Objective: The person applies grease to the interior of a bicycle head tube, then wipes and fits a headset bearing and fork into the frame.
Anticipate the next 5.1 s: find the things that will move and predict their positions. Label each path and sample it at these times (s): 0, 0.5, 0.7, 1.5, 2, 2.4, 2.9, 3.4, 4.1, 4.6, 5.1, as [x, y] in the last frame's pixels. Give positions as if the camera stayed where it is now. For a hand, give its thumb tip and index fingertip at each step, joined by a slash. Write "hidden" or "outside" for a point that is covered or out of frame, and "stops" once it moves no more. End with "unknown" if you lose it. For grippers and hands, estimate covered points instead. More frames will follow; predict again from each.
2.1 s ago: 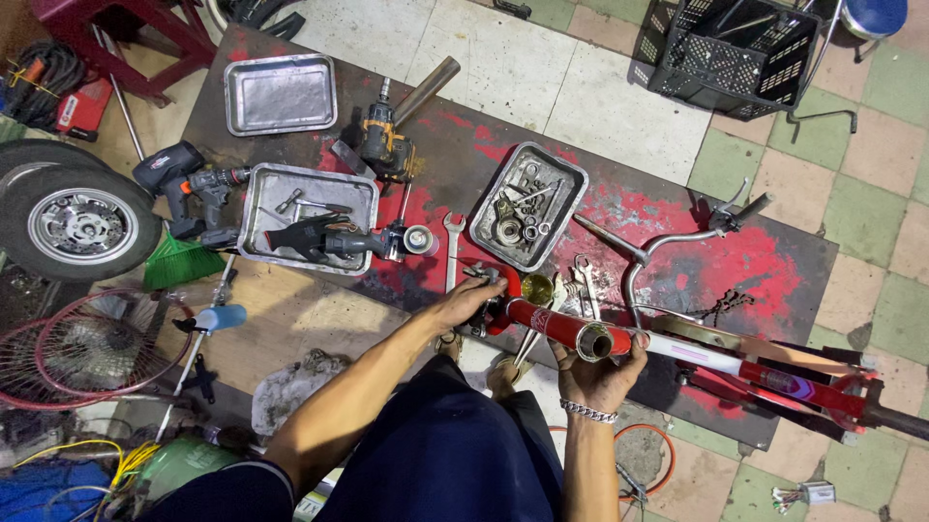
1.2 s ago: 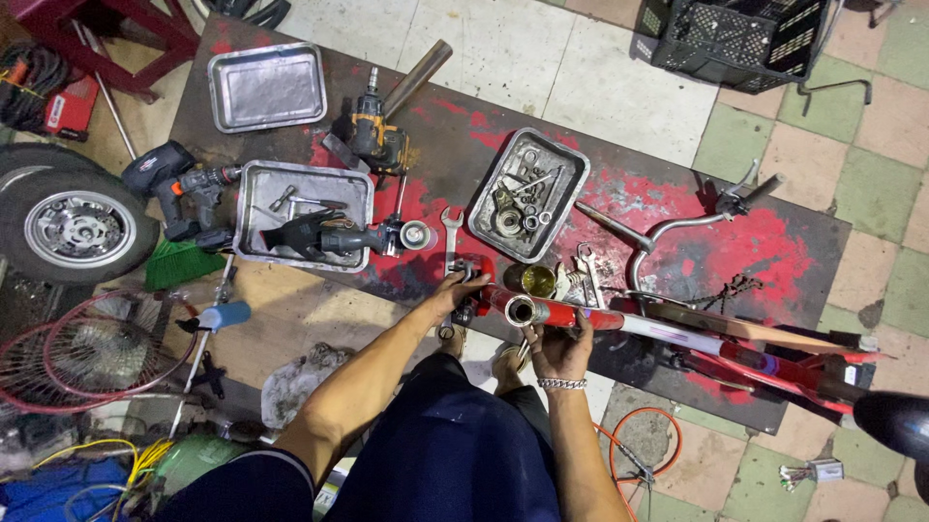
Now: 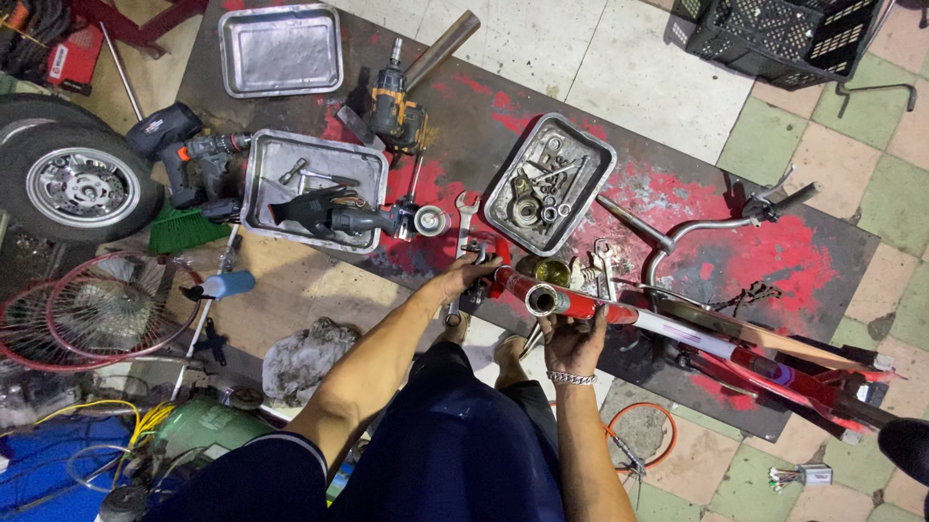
red bicycle fork: [496, 270] [497, 267] [501, 272] [513, 268] [494, 294] stops
dirty grey rag: [308, 358] [308, 358] [308, 358] [308, 358] [308, 358] [308, 358] [308, 358] [293, 331] [381, 335] [341, 458] [383, 398]
left hand: [497, 263]/[492, 256] [504, 262]/[502, 260] [505, 267]/[502, 263] [503, 239]/[511, 254] [370, 293]/[422, 279] [292, 439]/[334, 402] [341, 389]/[332, 395] [318, 336]/[303, 346] [380, 452]/[378, 439] outside outside
right hand: [609, 310]/[577, 303] [561, 330]/[597, 299] [549, 327]/[559, 285] [554, 318]/[581, 278] [536, 346]/[591, 305] [419, 438]/[436, 392] [342, 390]/[344, 378] [368, 361]/[374, 349] [383, 368]/[383, 359] [389, 397]/[393, 392] [390, 404]/[384, 388]

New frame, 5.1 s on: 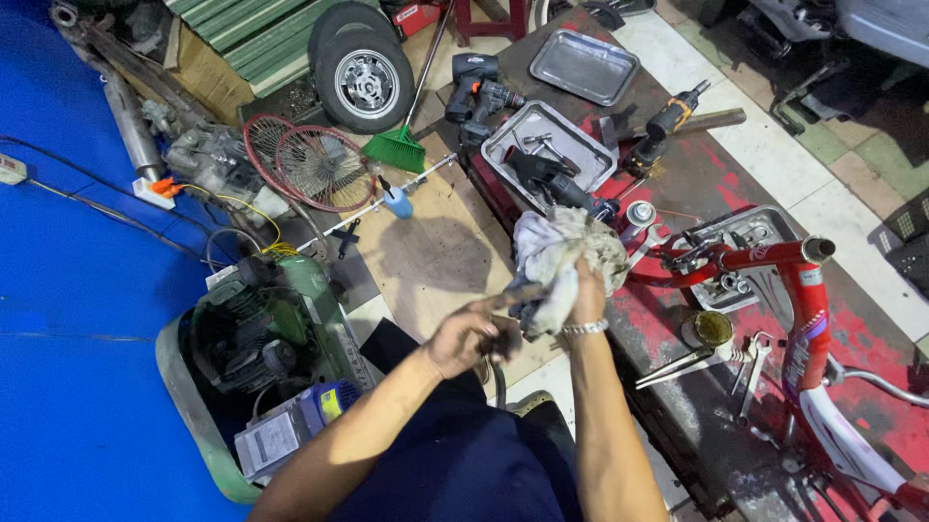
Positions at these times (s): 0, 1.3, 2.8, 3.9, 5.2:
dirty grey rag: [566, 258] [553, 303] [563, 235] [544, 287] [542, 319]
left hand: [496, 329]/[540, 289] [529, 317]/[549, 280] [571, 282]/[598, 245] [565, 309]/[579, 293] [506, 246]/[553, 235]
right hand: [585, 251]/[572, 250] [573, 278]/[573, 272] [539, 281]/[551, 271] [540, 274]/[544, 258] [552, 259]/[549, 259]

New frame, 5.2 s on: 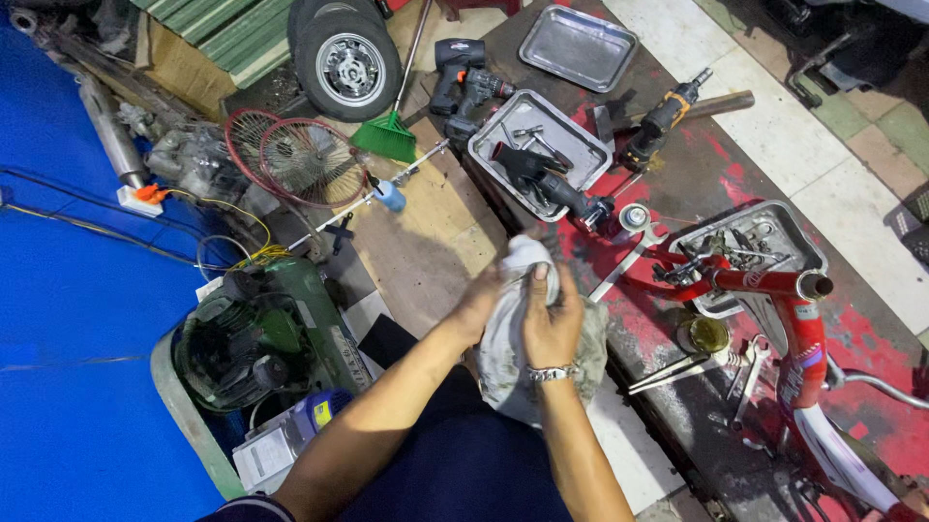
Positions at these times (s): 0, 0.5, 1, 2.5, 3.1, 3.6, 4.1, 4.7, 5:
dirty grey rag: [530, 334] [512, 323] [532, 341] [629, 343] [740, 385] outside [882, 442] [838, 412] [838, 412]
left hand: [487, 260]/[540, 241] [545, 302]/[542, 285] [533, 334]/[547, 308] [677, 340]/[673, 306] [792, 332]/[802, 344] [873, 427]/[873, 419] [811, 457]/[798, 439] [635, 253]/[625, 242] [693, 234]/[690, 218]
right hand: [539, 268]/[537, 265] [570, 274]/[558, 269] [588, 283]/[585, 273] [677, 351]/[682, 335] [762, 429]/[827, 433] outside [886, 455]/outside [775, 347]/[776, 348] [782, 339]/[784, 344]

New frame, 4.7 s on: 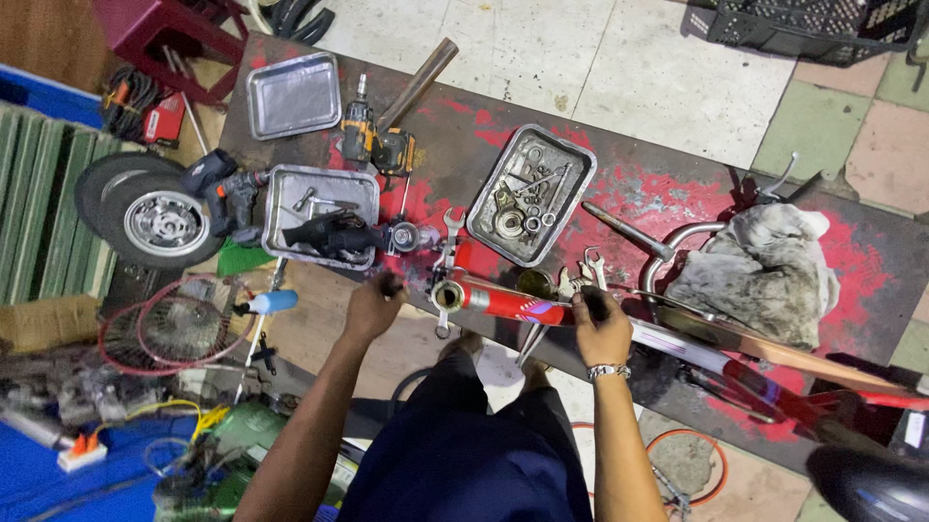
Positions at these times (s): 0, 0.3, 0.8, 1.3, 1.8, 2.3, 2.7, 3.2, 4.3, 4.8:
metal headset bearing cup: hidden hidden hidden [506, 171] [318, 257] [295, 281] [295, 292] [366, 408] [387, 452] [391, 447]
red spray can with straw: [408, 238] [408, 238] [408, 238] [408, 238] [408, 238] [417, 248] [270, 376] outside outside outside
left hand: [405, 290]/[396, 281] [447, 226]/[440, 207] [515, 225]/[523, 197] [510, 191]/[515, 165] [335, 262]/[330, 245] [274, 280]/[303, 276] [278, 300]/[311, 281] [361, 423]/[375, 397] [379, 462]/[402, 443] [380, 457]/[405, 441]
right hand: [578, 298]/[587, 291] [573, 293]/[586, 288] [558, 371]/[568, 369] [485, 362]/[498, 356] [392, 283]/[432, 265] [411, 257]/[442, 234] [300, 393]/[393, 358] outside outside outside

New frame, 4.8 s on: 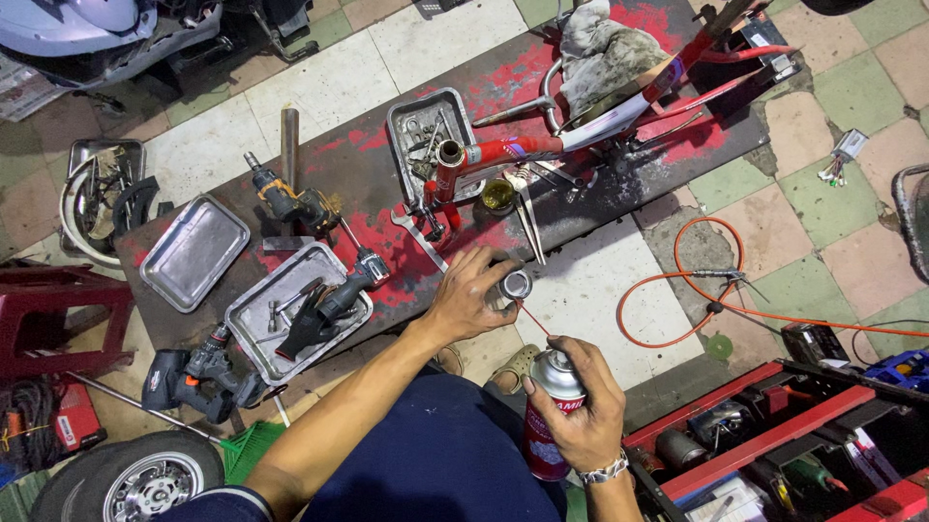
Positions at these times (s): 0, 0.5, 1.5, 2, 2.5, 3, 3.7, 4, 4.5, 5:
dirty grey rag: [607, 58] [607, 58] [607, 58] [607, 58] [607, 58] [607, 58] [590, 59] [523, 98] [561, 108] [573, 163]
metal headset bearing cup: [514, 284] [515, 287] [512, 284] [525, 242] [542, 177] [536, 155] [532, 125] [542, 115] [580, 100] [591, 125]
red spray can with straw: [553, 412] [545, 401] [559, 382] [567, 253] [544, 236] [563, 231] [563, 231] [563, 231] [563, 231] hidden
left hand: [514, 306]/[518, 263] [514, 310]/[517, 266] [515, 305]/[514, 264] [531, 261]/[524, 226] [555, 192]/[535, 162] [552, 170]/[524, 140] [548, 138]/[517, 111] [561, 128]/[531, 99] [598, 118]/[569, 75] [613, 137]/[597, 86]
right hand: [526, 381]/[555, 338] [516, 372]/[545, 326] [537, 359]/[577, 315] [548, 267]/[582, 237] [542, 260]/[544, 223] [571, 195]/[568, 183] [593, 68]/[602, 67] [628, 81]/[618, 86] [614, 107]/[589, 104] [600, 114]/[600, 114]

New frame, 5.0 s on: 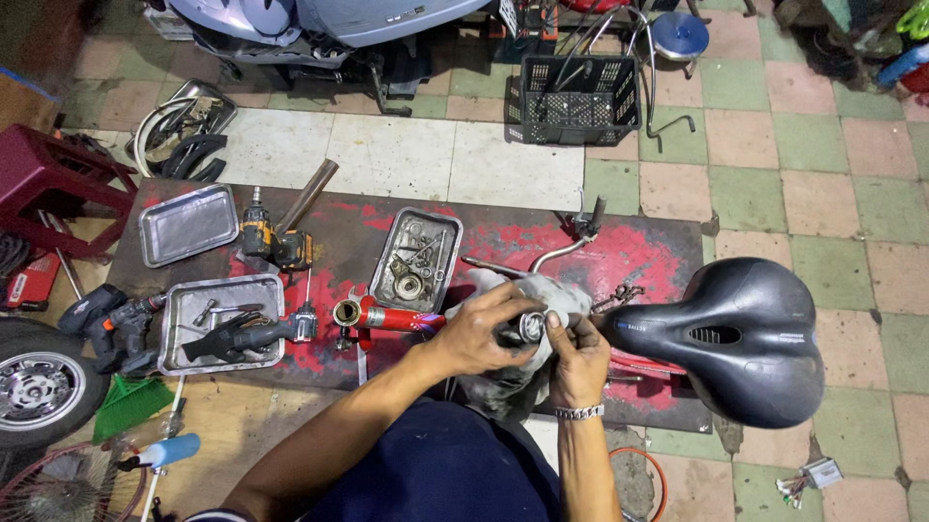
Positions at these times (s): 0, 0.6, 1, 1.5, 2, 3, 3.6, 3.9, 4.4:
dirty grey rag: [515, 341] [511, 342] [501, 339] [509, 333] [514, 339] [515, 334] [512, 312] [513, 312] [512, 323]
metal headset bearing cup: [531, 326] [509, 327] [512, 309] [520, 331] [510, 327] [508, 331] [518, 318] [507, 332] [505, 326]
left hand: [532, 352]/[538, 306] [503, 353]/[521, 307] [508, 333]/[516, 288] [507, 351]/[527, 311] [501, 347]/[518, 308] [493, 344]/[512, 309] [510, 326]/[506, 323] [502, 340]/[494, 328] [504, 335]/[502, 319]
right hand: [553, 319]/[555, 317] [558, 330]/[549, 320] [537, 339]/[551, 310] [544, 335]/[541, 337] [525, 343]/[533, 326] [566, 334]/[551, 318] [535, 331]/[534, 332] [523, 329]/[530, 328] [547, 323]/[541, 325]

